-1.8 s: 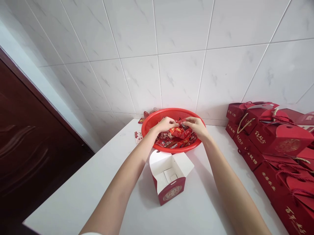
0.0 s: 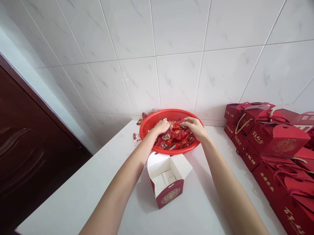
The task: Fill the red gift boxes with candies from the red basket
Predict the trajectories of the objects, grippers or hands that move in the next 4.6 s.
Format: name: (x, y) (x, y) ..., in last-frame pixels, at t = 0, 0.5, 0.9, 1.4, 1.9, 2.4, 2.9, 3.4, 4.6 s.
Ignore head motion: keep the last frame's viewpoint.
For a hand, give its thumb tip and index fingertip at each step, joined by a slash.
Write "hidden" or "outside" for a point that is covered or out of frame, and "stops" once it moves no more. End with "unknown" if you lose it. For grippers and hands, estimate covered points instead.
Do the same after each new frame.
red gift box with gold emblem: (167, 181) (167, 181) (167, 181) (167, 181) (167, 181) (167, 181) (167, 181) (167, 181) (165, 193)
handful of wrapped candies: (184, 125) (184, 125) (185, 125) (185, 125) (184, 125) (184, 124) (189, 122) (189, 122) (158, 193)
left hand: (171, 124)/(171, 127) (171, 139)/(174, 130) unknown
right hand: (181, 123)/(182, 123) (181, 122)/(183, 123) (182, 121)/(183, 122) (181, 121)/(183, 122) (180, 122)/(181, 122) (182, 119)/(183, 121) (186, 116)/(188, 118) (186, 116)/(187, 119) (161, 166)/(155, 162)

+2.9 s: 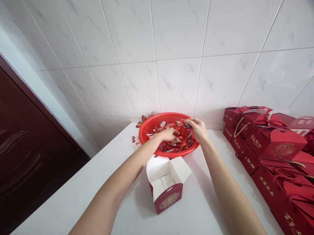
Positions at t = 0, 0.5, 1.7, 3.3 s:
red gift box with gold emblem: (166, 186) (166, 186) (164, 198) (163, 188)
handful of wrapped candies: (188, 125) (188, 125) (157, 198) hidden
left hand: (175, 139)/(180, 136) (173, 143)/(178, 138) (149, 168)/(150, 164) (153, 178)/(153, 174)
right hand: (186, 120)/(187, 122) (185, 120)/(187, 122) (160, 170)/(154, 166) (170, 184)/(168, 179)

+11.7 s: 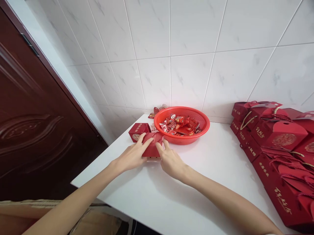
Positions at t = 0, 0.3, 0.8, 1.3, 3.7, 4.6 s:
red gift box with cord handles: (153, 145) (157, 152) (173, 159) (175, 161) (182, 159) (182, 159)
right hand: (165, 158)/(155, 148) (175, 153)/(161, 146) (187, 159)/(175, 149) (192, 162)/(189, 147) (208, 122)/(210, 124) (207, 123)/(208, 125)

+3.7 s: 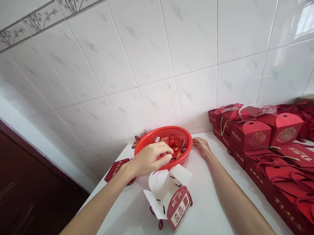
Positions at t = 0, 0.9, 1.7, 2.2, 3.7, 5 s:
handful of wrapped candies: hidden hidden hidden hidden (170, 138) (176, 134)
left hand: (169, 156)/(170, 162) (164, 153)/(165, 155) (164, 167)/(165, 159) (164, 168)/(168, 160) (162, 151)/(166, 148) (168, 149)/(173, 143)
right hand: (191, 139)/(193, 140) (190, 140)/(192, 141) (190, 141)/(192, 142) (190, 141)/(192, 142) (166, 139)/(169, 140) (174, 131)/(176, 132)

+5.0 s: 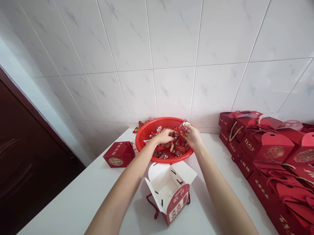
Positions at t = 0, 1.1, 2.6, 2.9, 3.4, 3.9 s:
left hand: (172, 141)/(178, 137) (176, 145)/(181, 144) (154, 134)/(157, 135) (154, 143)/(154, 142) (158, 149)/(156, 147) unknown

